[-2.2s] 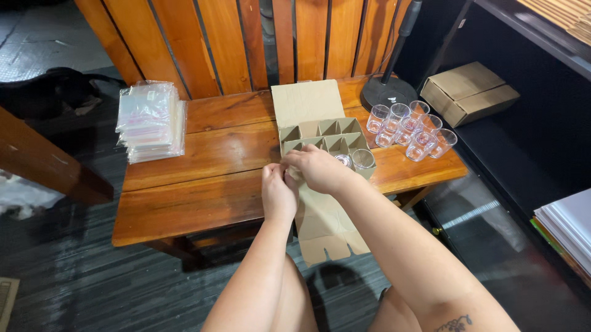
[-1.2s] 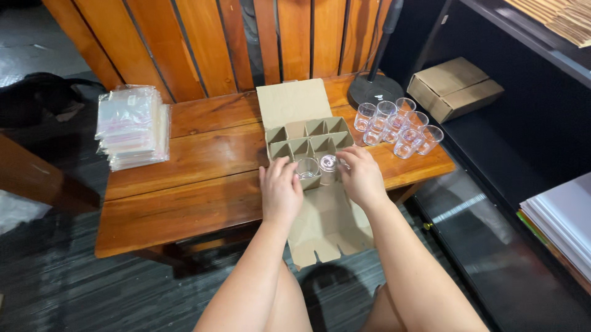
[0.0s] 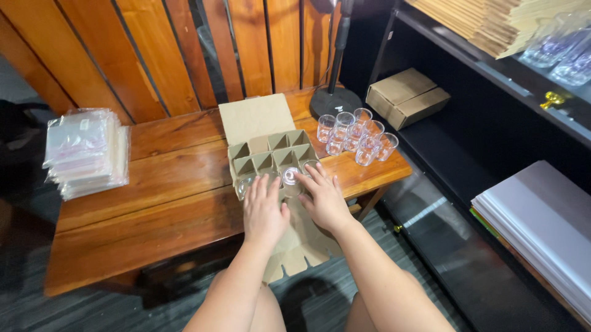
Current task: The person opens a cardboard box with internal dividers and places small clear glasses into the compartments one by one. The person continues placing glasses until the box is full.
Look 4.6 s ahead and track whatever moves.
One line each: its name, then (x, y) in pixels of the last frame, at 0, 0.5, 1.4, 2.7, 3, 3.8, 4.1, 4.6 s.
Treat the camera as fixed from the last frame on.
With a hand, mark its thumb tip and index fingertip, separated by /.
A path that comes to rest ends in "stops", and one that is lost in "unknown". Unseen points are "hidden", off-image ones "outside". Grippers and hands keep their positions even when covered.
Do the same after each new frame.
left hand: (284, 207)/(279, 180) (363, 183)/(359, 166) (301, 275)/(304, 243) (259, 169)/(255, 166) (276, 178)/(263, 170) (271, 166)/(266, 182) stops
right hand: (301, 199)/(294, 175) (383, 162)/(396, 154) (339, 276)/(328, 239) (291, 173)/(295, 160) (289, 169)/(292, 162) (287, 161)/(294, 169) (287, 160)/(292, 165) (297, 162)/(301, 161)

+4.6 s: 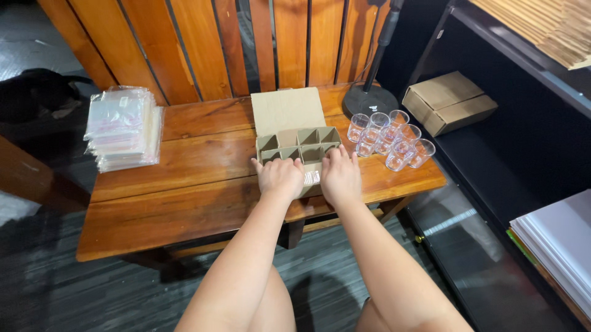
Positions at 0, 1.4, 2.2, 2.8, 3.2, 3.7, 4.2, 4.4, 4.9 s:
left hand: (299, 158)/(292, 170) (300, 161)/(290, 171) (300, 161)/(290, 171) (302, 165)/(298, 154) (392, 175)/(392, 169) (397, 168)/(391, 150) (393, 172)/(391, 153) (391, 175)/(389, 153) (389, 176)/(388, 155)
right hand: (325, 158)/(329, 157) (319, 167)/(319, 156) (318, 168)/(316, 156) (340, 167)/(340, 154) (410, 169)/(419, 162) (401, 169)/(417, 160) (395, 172)/(413, 163) (391, 173)/(410, 162) (389, 174)/(408, 162)

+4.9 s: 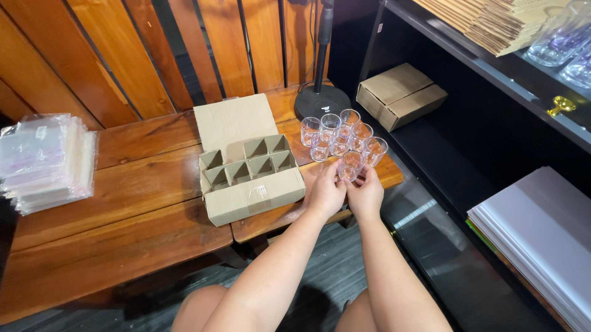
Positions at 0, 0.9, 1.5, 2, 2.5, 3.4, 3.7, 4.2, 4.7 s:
small clear glass: (350, 167) (297, 158) (283, 160) (274, 162) stops
left hand: (342, 181)/(340, 159) (287, 188)/(284, 167) (280, 186)/(272, 175) (279, 187)/(270, 178) (278, 189)/(270, 175) (272, 185)/(271, 174) (274, 183)/(275, 173) (274, 187)/(273, 183) (361, 172)/(360, 166)
right hand: (342, 179)/(360, 164) (291, 170)/(301, 146) (285, 163)/(284, 141) (277, 171)/(267, 154) (279, 169)/(273, 158) (283, 188)/(277, 173) (286, 187)/(279, 171) (296, 183)/(298, 174) (379, 160)/(392, 153)

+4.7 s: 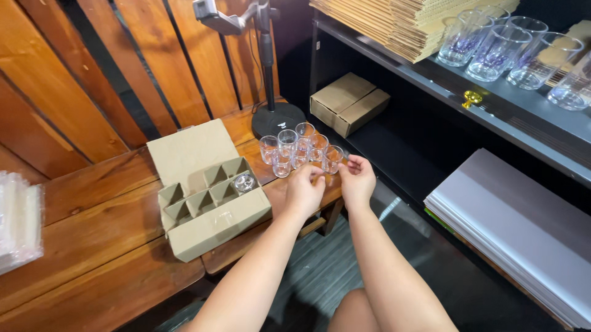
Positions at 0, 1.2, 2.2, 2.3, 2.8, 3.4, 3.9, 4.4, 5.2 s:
small clear glass: (332, 160) (324, 156) (229, 187) (228, 187) (226, 190) stops
left hand: (323, 179)/(321, 174) (319, 185)/(309, 155) (216, 221)/(205, 193) (217, 221)/(205, 194) (221, 217)/(208, 198) (217, 217)/(205, 201) stops
right hand: (339, 165)/(349, 157) (315, 169)/(334, 151) (220, 206)/(232, 181) (220, 207)/(231, 182) (220, 209)/(230, 188) (219, 207)/(230, 189) (225, 203)/(230, 189) (230, 201)/(229, 190) (255, 188)/(249, 181)

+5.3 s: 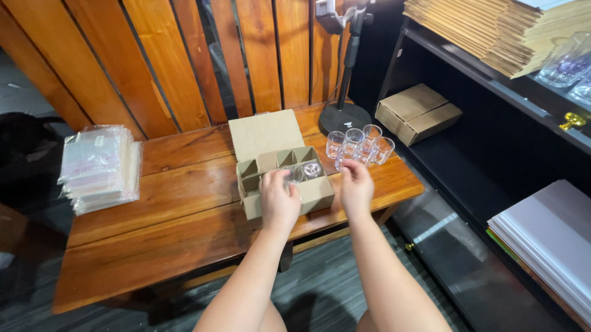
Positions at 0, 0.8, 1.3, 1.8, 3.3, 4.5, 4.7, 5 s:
small clear glass: (344, 156) (352, 158) (348, 160) (310, 158) (268, 176) stops
left hand: (292, 188)/(289, 173) (346, 163)/(348, 159) (344, 157)/(347, 154) (308, 174)/(307, 168) (260, 187)/(258, 176) stops
right hand: (345, 170)/(344, 162) (350, 168)/(361, 159) (350, 162)/(359, 153) (326, 156)/(328, 150) (263, 187)/(260, 171) (267, 188)/(268, 170) (265, 188)/(267, 181) (265, 187)/(270, 182)

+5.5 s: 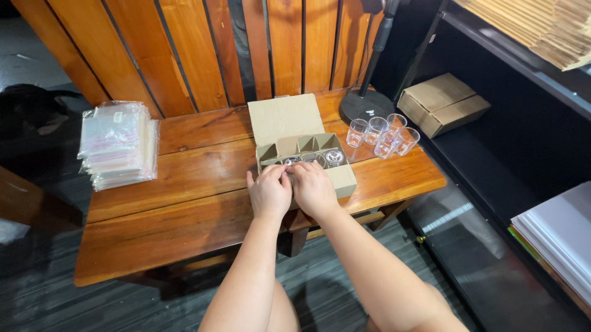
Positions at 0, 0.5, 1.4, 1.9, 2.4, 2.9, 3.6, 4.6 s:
small clear glass: (386, 144) (386, 144) (386, 144) (389, 140) (389, 140) (363, 139) (266, 164) (265, 172)
left hand: (284, 174)/(288, 167) (284, 174)/(288, 168) (353, 152)/(356, 149) (394, 152)/(384, 143) (390, 150)/(380, 137) (364, 158)/(354, 132) (264, 192)/(252, 161) (269, 191)/(255, 170)
right hand: (293, 175)/(289, 172) (297, 177)/(289, 171) (369, 159)/(365, 153) (388, 150)/(402, 144) (384, 150)/(398, 143) (358, 150)/(374, 132) (266, 177)/(279, 148) (269, 182)/(271, 159)

